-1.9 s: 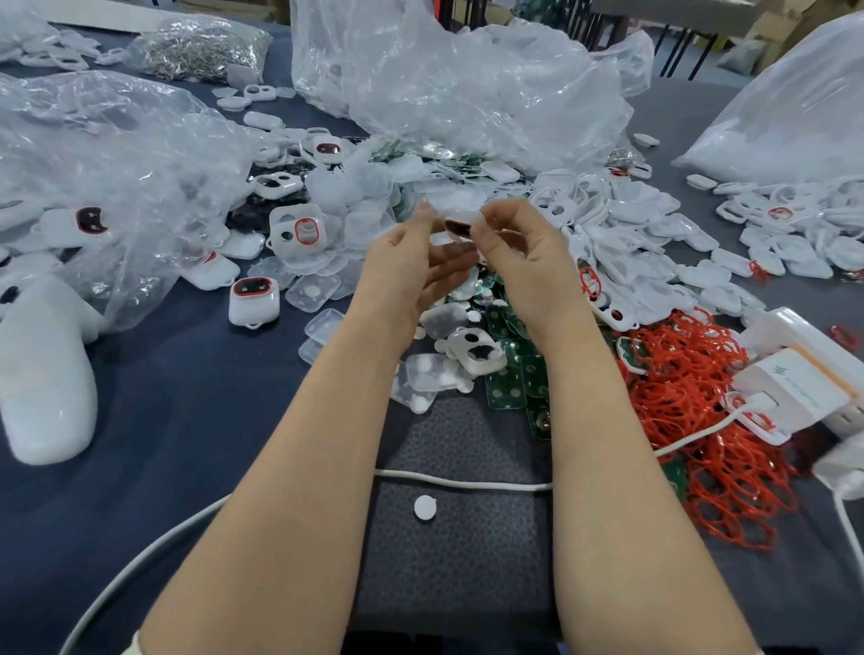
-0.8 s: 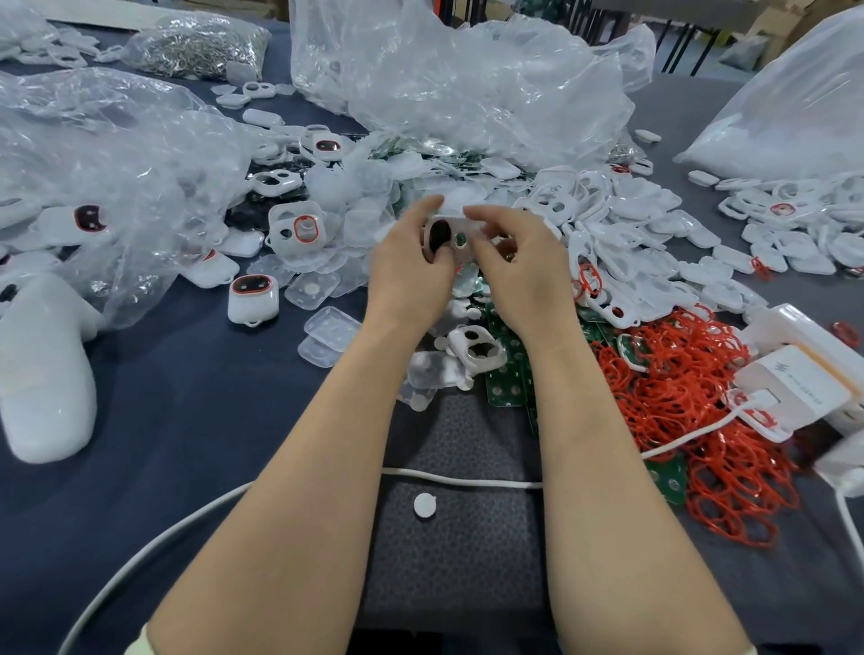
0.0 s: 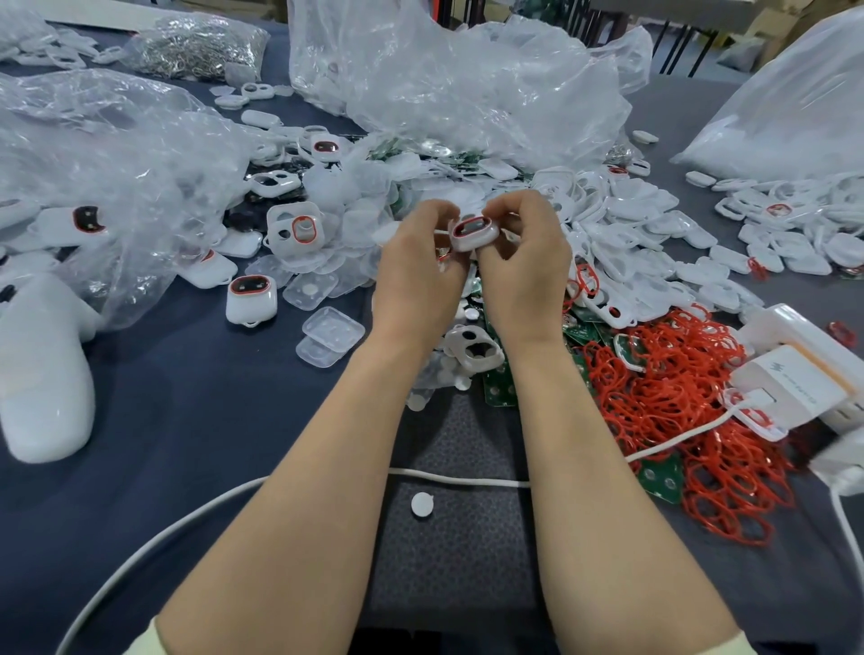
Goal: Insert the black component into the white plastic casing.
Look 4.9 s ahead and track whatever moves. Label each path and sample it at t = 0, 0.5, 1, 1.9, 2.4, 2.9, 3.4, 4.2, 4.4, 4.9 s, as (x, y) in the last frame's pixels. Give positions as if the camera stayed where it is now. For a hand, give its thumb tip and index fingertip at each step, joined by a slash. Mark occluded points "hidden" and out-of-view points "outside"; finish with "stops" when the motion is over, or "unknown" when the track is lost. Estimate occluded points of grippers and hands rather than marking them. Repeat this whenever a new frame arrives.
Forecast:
white plastic front casing: (473, 234) (466, 231) (440, 226) (446, 229) (447, 229) (450, 223) (455, 220) (461, 220) (462, 221) (431, 224)
black oval component: (471, 226) (466, 224) (437, 217) (446, 221) (448, 222) (450, 214) (456, 214) (461, 212) (462, 213) (428, 218)
small white round button: hidden hidden hidden (482, 226) (481, 226) (455, 234) (451, 233) (443, 236) (441, 237) (436, 239)
left hand: (462, 243)/(459, 214) (454, 236)/(453, 209) (435, 217)/(442, 224) (438, 231)/(429, 228) (442, 236)/(434, 227) (442, 239)/(441, 225) (454, 233)/(449, 222) (450, 236)/(449, 224) (454, 237)/(453, 223) (429, 231)/(421, 222)
right hand: (478, 232)/(484, 215) (469, 230)/(478, 219) (463, 234)/(463, 232) (480, 232)/(474, 224) (488, 224)/(475, 220) (461, 230)/(456, 225) (458, 231)/(477, 208) (465, 229)/(472, 219) (464, 225)/(474, 219) (547, 217)/(533, 204)

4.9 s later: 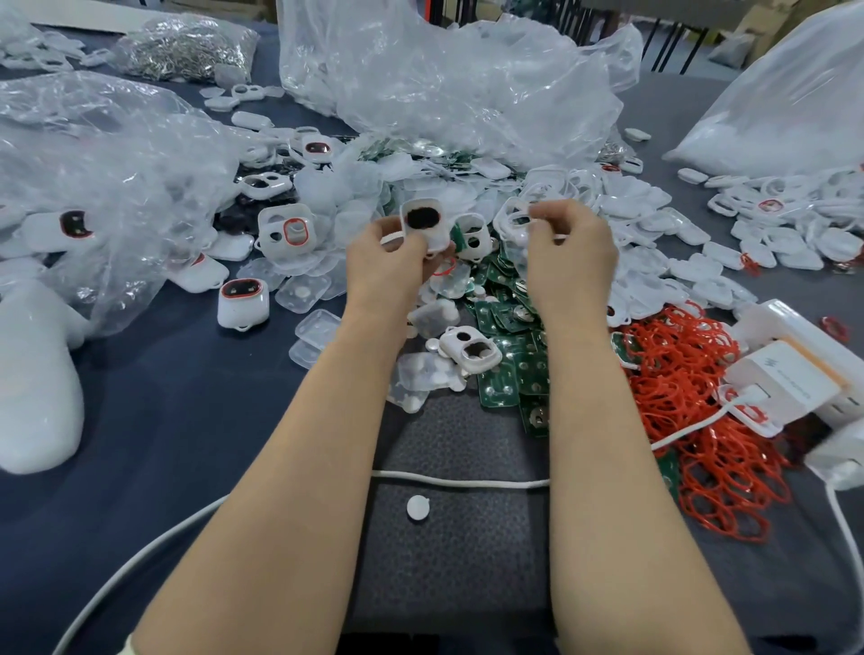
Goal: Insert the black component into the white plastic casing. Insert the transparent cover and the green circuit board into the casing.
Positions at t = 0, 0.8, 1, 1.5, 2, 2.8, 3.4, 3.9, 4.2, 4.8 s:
white plastic front casing: (425, 224) (381, 211) (397, 219) (409, 226) (431, 231) (449, 228) (455, 231) (463, 238) (454, 240) (408, 231)
black oval component: (423, 217) (377, 203) (393, 211) (406, 218) (430, 225) (450, 219) (455, 220) (461, 230) (450, 229) (407, 221)
transparent plastic cover: hidden hidden hidden (474, 247) (513, 234) (450, 221) (455, 228) (463, 235) (454, 239) (408, 230)
left hand: (424, 231)/(415, 222) (382, 222)/(371, 205) (396, 229)/(389, 212) (406, 235)/(395, 214) (432, 239)/(423, 220) (450, 225)/(446, 227) (440, 225)/(453, 230) (453, 249)/(461, 229) (455, 233)/(456, 232) (405, 223)/(400, 211)
right hand: (542, 215)/(528, 203) (450, 272)/(467, 252) (452, 275)/(466, 259) (487, 253)/(484, 226) (497, 234)/(511, 224) (458, 220)/(467, 225) (466, 223)/(480, 223) (480, 215)/(472, 219) (467, 217)/(460, 225) (449, 275)/(477, 263)

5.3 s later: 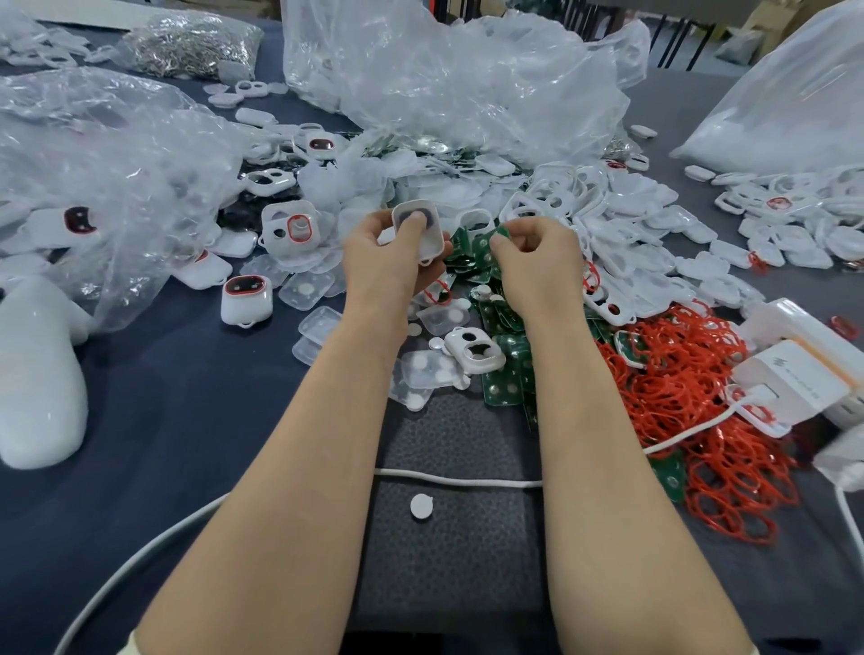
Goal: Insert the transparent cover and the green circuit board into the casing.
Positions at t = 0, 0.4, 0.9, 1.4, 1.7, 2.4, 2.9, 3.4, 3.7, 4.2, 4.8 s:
white plastic front casing: (419, 231) (423, 235) (422, 236) (433, 235) (435, 238) (450, 250) stops
black oval component: (417, 220) (422, 224) (421, 226) (431, 225) (434, 229) hidden hidden hidden hidden hidden hidden
transparent plastic cover: (419, 230) (423, 233) (422, 234) (433, 233) (435, 237) (442, 242) hidden hidden hidden hidden hidden
green circuit board: (495, 244) (477, 225) (486, 223) (485, 218) (490, 213) (455, 242) stops
left hand: (416, 219)/(414, 214) (420, 218)/(418, 213) (420, 220)/(417, 216) (434, 223)/(433, 218) (440, 233)/(435, 220) (408, 206)/(451, 233) (410, 207)/(450, 236) (412, 207)/(452, 234) (415, 209)/(452, 236) (442, 233)/(454, 227) (443, 238)/(452, 230)
right hand: (494, 233)/(496, 226) (486, 224)/(493, 211) (492, 235)/(494, 213) (493, 229)/(510, 185) (491, 216)/(490, 208) (466, 227)/(455, 215) (462, 233)/(447, 221) (465, 233)/(457, 219) (466, 233)/(456, 221) (465, 225)/(467, 221) (464, 226)/(464, 220)

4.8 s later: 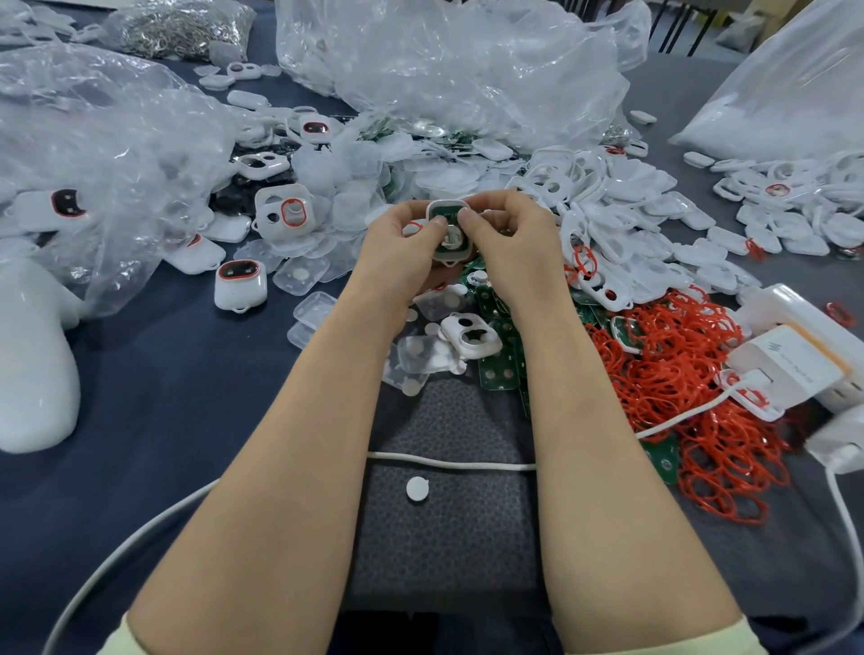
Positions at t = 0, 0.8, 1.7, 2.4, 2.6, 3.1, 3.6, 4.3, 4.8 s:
white plastic front casing: (450, 231) (453, 231) (453, 228) (540, 192) (618, 161) (623, 124) (529, 141) (533, 164) (524, 162)
green circuit board: (450, 230) (451, 228) (452, 225) (539, 189) (617, 157) (623, 122) (528, 138) (532, 161) (523, 159)
left hand: (441, 222)/(449, 214) (454, 226)/(456, 215) (455, 233)/(459, 209) (546, 199)/(538, 172) (620, 173)/(618, 142) (625, 136)/(625, 118) (540, 144)/(526, 132) (541, 167)/(532, 155) (531, 164)/(522, 155)
right hand: (461, 211)/(461, 205) (459, 217)/(457, 210) (465, 213)/(460, 206) (699, 235)/(679, 210) (711, 232)/(696, 213) (619, 198)/(608, 181) (612, 193)/(615, 178) (572, 201)/(580, 188) (569, 194)/(561, 185)

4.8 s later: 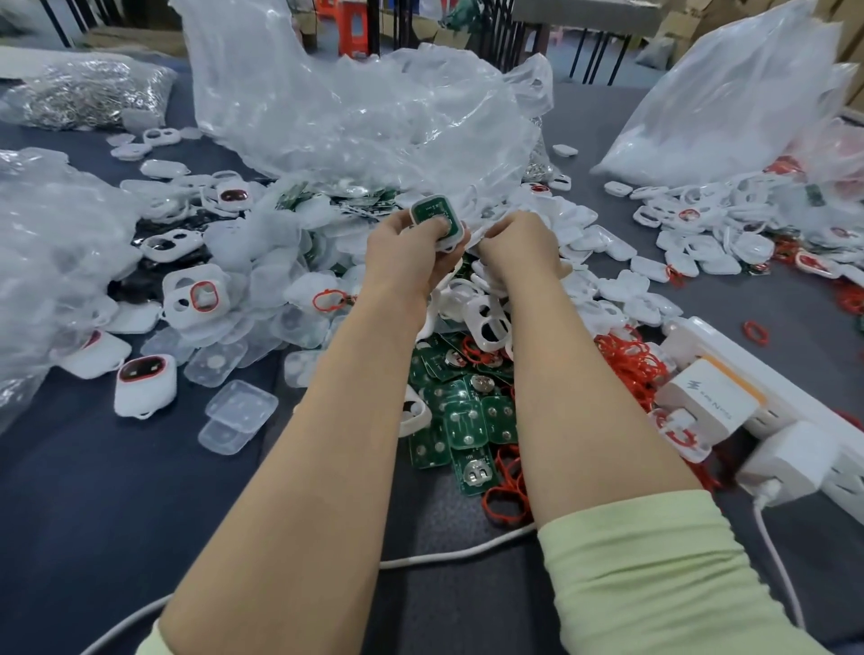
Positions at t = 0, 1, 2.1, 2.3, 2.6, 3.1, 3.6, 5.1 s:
white plastic front casing: (437, 223) (379, 249) (326, 287) (330, 288) (332, 288) (341, 292) (346, 291) (361, 292)
green circuit board: (436, 220) (379, 246) (324, 283) (328, 285) (332, 285) hidden hidden hidden
white plastic back cover: hidden (427, 217) (369, 269) (369, 263) (361, 267) (343, 286) (346, 285) (362, 289)
left hand: (444, 227)/(436, 215) (388, 252)/(376, 229) (322, 286)/(320, 272) (322, 282)/(324, 272) (313, 278)/(323, 273) (330, 285)/(341, 273) (337, 282)/(344, 268) (357, 277)/(347, 271)
right hand: (492, 242)/(485, 233) (444, 219)/(444, 199) (380, 282)/(377, 261) (383, 268)/(382, 268) (374, 273)/(374, 267) (360, 279)/(359, 280) (360, 288)/(356, 271) (359, 271)/(355, 266)

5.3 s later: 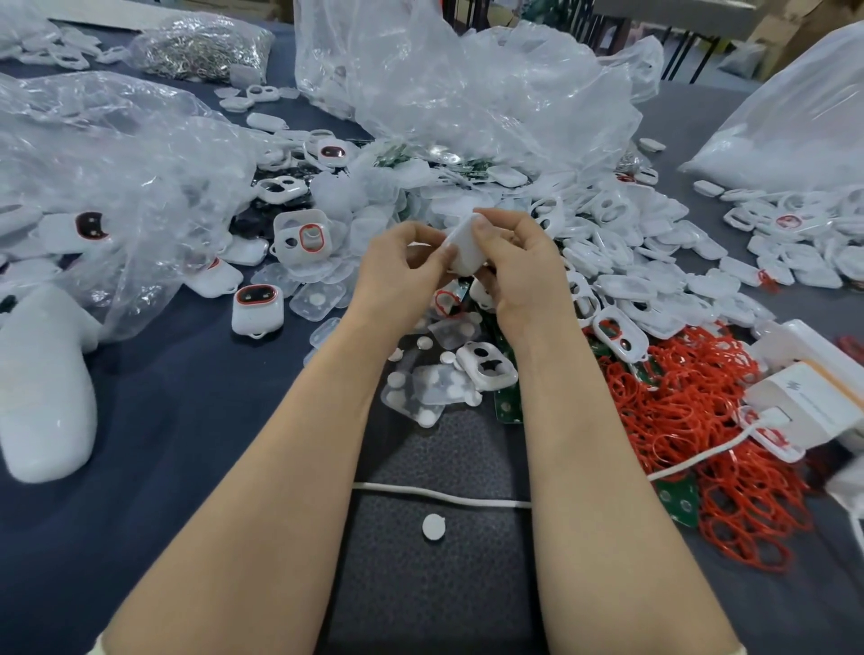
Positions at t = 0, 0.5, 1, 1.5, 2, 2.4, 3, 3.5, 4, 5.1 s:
white plastic front casing: (464, 247) (449, 226) (450, 226) (462, 226) (438, 226) (437, 233) (454, 246) (455, 240) (452, 248) (451, 238)
black oval component: hidden hidden hidden hidden (438, 233) (441, 240) (454, 255) (451, 247) (446, 253) (443, 239)
white plastic back cover: (467, 244) (451, 222) (452, 223) (463, 223) hidden hidden hidden hidden hidden hidden
left hand: (453, 248)/(452, 247) (431, 235)/(430, 238) (433, 236)/(431, 237) (438, 231)/(442, 229) (422, 219)/(410, 205) (414, 222)/(423, 220) (436, 224)/(448, 218) (456, 247)/(450, 234) (449, 244)/(444, 242) (449, 237)/(447, 220)
right hand: (476, 224)/(472, 218) (442, 246)/(431, 243) (468, 214)/(440, 242) (465, 218)/(454, 221) (455, 227)/(455, 204) (444, 237)/(436, 234) (452, 228)/(442, 238) (462, 229)/(448, 243) (460, 234)/(446, 250) (462, 233)/(451, 237)

